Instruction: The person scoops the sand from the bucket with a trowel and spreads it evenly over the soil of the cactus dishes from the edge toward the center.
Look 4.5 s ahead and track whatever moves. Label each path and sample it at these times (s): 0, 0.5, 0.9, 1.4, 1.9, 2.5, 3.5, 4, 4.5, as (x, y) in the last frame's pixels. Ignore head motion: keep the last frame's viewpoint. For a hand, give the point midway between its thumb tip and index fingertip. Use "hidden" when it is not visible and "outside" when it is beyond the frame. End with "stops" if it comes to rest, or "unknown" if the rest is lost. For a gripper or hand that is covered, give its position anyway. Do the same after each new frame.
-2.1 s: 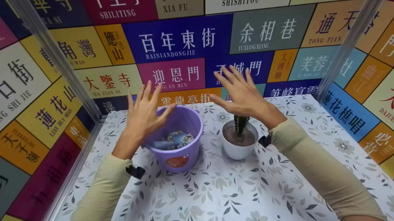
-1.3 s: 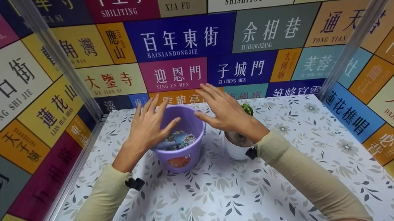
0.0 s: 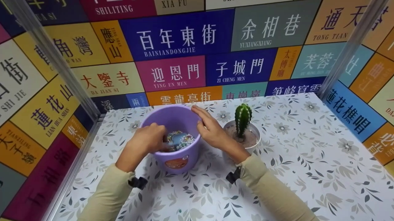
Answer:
light blue plastic trowel: (171, 142) (174, 135) (168, 133) (169, 138) (171, 139) (174, 137) (176, 134) (173, 130) (172, 128)
left hand: (172, 144) (165, 131) (161, 125) (163, 132) (165, 137) (170, 137) (172, 134) (168, 130) (167, 129)

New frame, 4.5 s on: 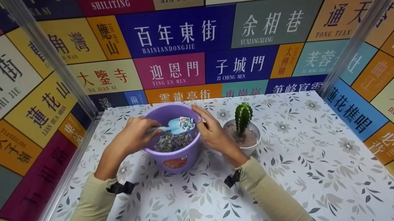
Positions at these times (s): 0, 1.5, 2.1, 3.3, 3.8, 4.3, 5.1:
light blue plastic trowel: (171, 128) (173, 122) (184, 121) (204, 126) (205, 124) (208, 122) (211, 124)
left hand: (166, 128) (169, 124) (179, 122) (200, 125) (202, 122) (206, 121) (208, 121)
right hand: (199, 111) (224, 136) (254, 130) (250, 128) stops

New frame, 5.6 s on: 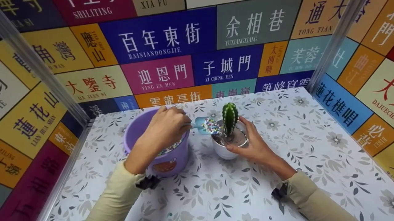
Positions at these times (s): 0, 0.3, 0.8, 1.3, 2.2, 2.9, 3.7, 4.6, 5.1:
light blue plastic trowel: (198, 126) (197, 125) (198, 126) (197, 126) (198, 125) (198, 126) (202, 128) (193, 123) (184, 113)
left hand: (193, 123) (193, 123) (193, 123) (193, 121) (190, 120) (192, 120) (193, 121) (186, 117) (177, 112)

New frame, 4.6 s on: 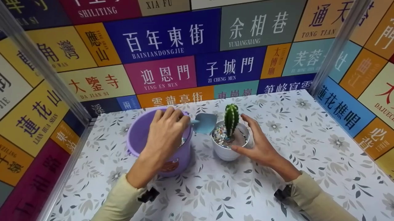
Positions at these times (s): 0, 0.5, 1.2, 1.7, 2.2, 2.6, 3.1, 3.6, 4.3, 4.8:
light blue plastic trowel: (196, 123) (188, 113) (166, 116) (157, 116) (152, 124) (152, 134) (159, 140) (160, 141) (165, 142) (164, 138)
left hand: (190, 117) (181, 112) (160, 116) (152, 118) (144, 121) (147, 126) (156, 135) (155, 138) (163, 141) (160, 137)
right hand: (241, 127) (243, 122) (192, 128) (186, 125) stops

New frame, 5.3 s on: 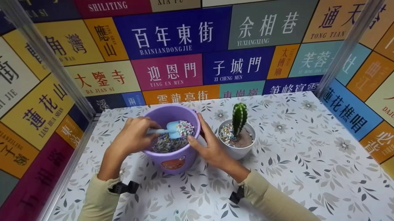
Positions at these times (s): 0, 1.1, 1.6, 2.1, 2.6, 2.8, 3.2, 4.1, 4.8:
light blue plastic trowel: (169, 131) (169, 127) (173, 124) (189, 126) (202, 129) (204, 130) (209, 131) stops
left hand: (164, 130) (164, 127) (168, 125) (184, 127) (198, 129) (202, 129) stops
right hand: (198, 122) (215, 140) (246, 135) (254, 126) (250, 130) (248, 132) (248, 133) stops

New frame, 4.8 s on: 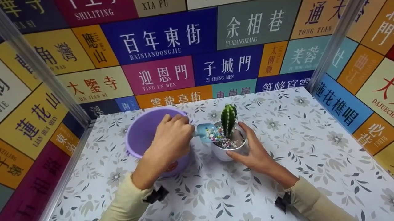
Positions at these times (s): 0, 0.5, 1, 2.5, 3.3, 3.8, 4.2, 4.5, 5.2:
light blue plastic trowel: (199, 133) (199, 136) (196, 131) (200, 128) (192, 118) (172, 118) (160, 122) (156, 126) (149, 133)
left hand: (193, 132) (191, 134) (189, 132) (193, 125) (184, 119) (167, 120) (154, 124) (150, 126) (143, 130)
right hand: (238, 133) (237, 134) (238, 134) (237, 136) (238, 132) (236, 131) (206, 142) (196, 137) (189, 122)

